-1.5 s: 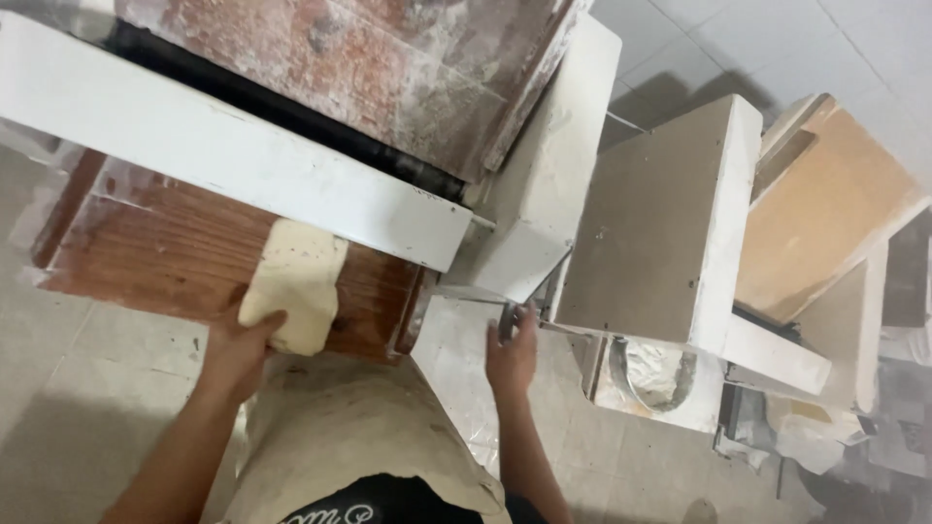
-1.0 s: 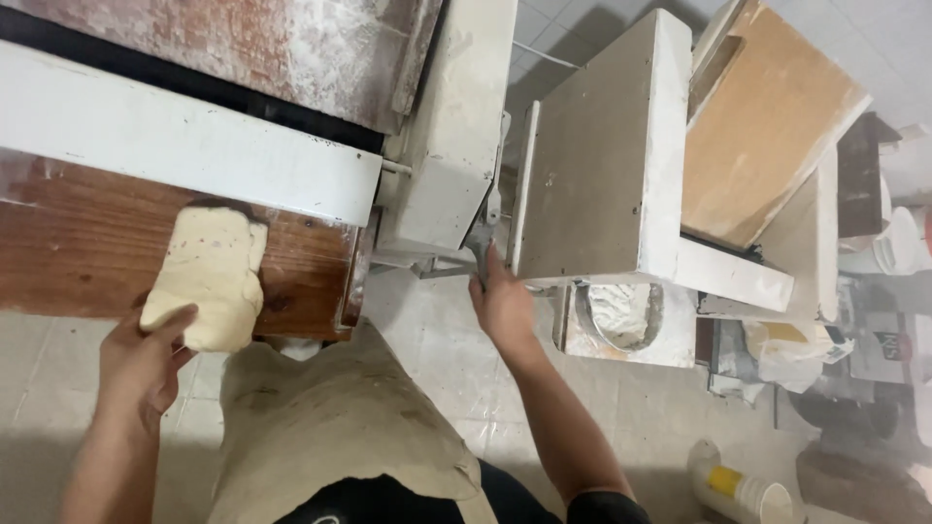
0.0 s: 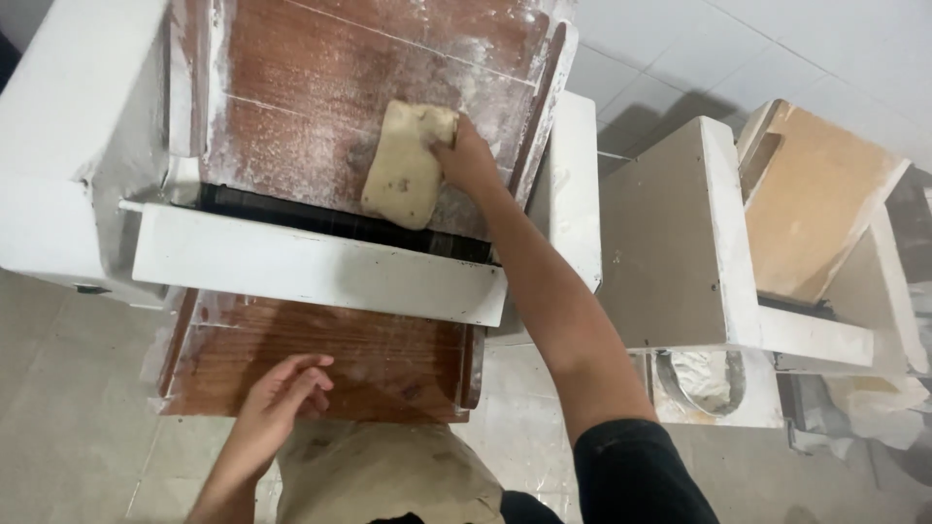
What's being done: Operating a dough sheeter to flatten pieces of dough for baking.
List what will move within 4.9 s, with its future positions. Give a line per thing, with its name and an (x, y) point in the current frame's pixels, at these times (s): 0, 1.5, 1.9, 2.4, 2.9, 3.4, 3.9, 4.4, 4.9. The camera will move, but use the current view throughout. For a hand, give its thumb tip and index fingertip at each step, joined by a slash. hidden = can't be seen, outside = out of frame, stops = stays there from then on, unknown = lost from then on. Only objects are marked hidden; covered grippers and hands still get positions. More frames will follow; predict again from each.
speckled pale dough piece: (408, 163) (378, 354) (406, 387) (417, 159) (406, 189) (395, 231) (417, 354) (421, 384) (427, 385)
left hand: (317, 370)/(331, 358) (362, 387)/(358, 367) (374, 392)/(385, 386) (298, 364)/(320, 355) (367, 313)/(358, 294) (350, 350)/(346, 337) (343, 394)/(342, 359) (361, 408)/(345, 375) (379, 400)/(367, 372)
right hand: (429, 146)/(446, 121) (593, 353)/(599, 330) (430, 409)/(430, 362) (427, 131)/(441, 105) (480, 342)/(461, 310) (610, 379)/(628, 354) (590, 349)/(604, 331) (613, 354)/(615, 334) (557, 377)/(581, 325)

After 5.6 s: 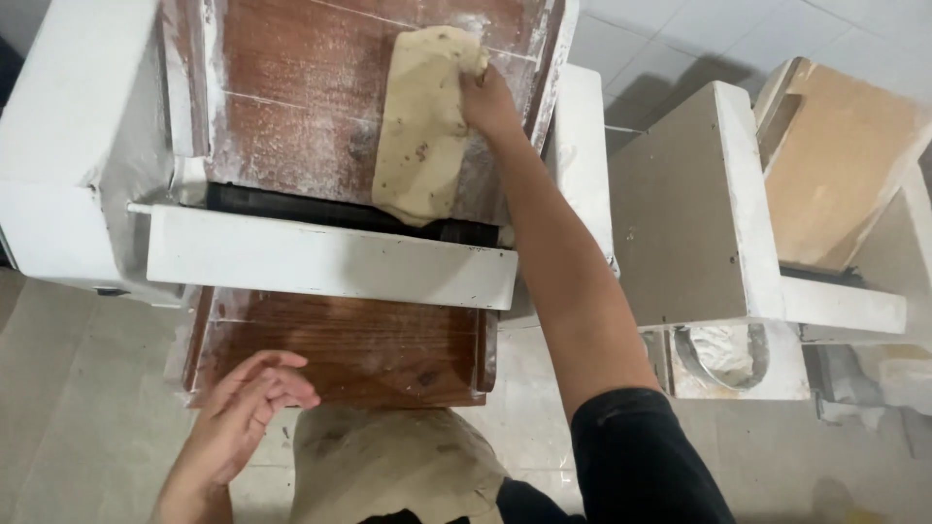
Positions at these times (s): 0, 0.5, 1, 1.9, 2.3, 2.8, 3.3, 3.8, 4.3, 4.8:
speckled pale dough piece: (425, 125) (406, 159) (405, 213) (385, 359) (416, 151) (418, 106) (401, 131) (388, 304) (376, 387) (372, 353)
left hand: (271, 372)/(303, 362) (388, 296)/(384, 277) (391, 343)/(395, 324) (308, 404)/(327, 435) (246, 385)/(262, 378) (303, 363)/(321, 357) (382, 316)/(380, 317) (384, 367)/(384, 350) (360, 491)/(364, 451) (302, 482)/(315, 447)
right hand: (462, 68)/(457, 72) (433, 305)/(416, 274) (406, 378)/(404, 323) (392, 403)/(373, 401) (438, 5)/outside (442, 6)/(443, 4) (410, 341)/(398, 336) (403, 402)/(392, 410) (405, 418)/(380, 392) (427, 351)/(407, 323)

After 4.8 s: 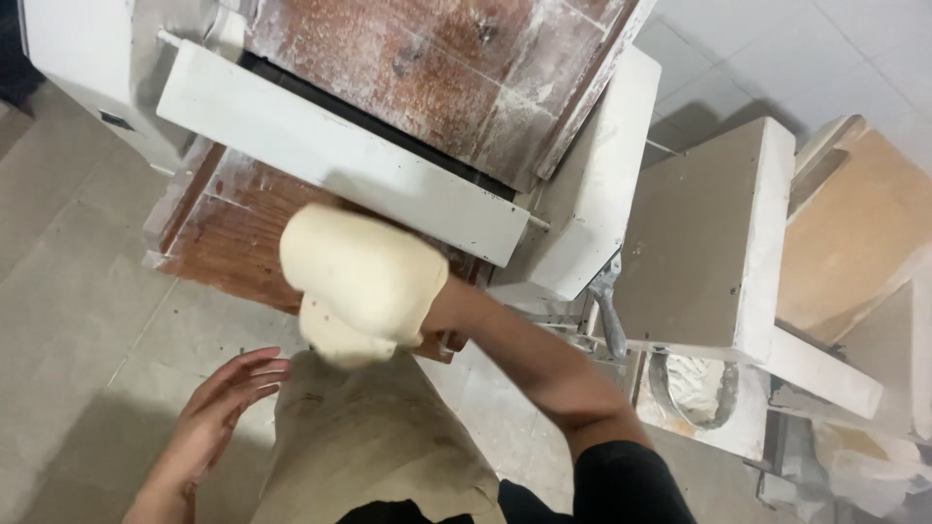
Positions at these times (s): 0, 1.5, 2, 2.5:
speckled pale dough piece: (361, 279) (465, 39) (442, 53) (367, 244)
left hand: (256, 380)/(278, 354) (349, 220)/(326, 223) (374, 248)/(380, 245) (327, 320)/(343, 314)
right hand: (413, 299)/(401, 268) outside (410, 226)/(389, 215) (365, 295)/(364, 286)

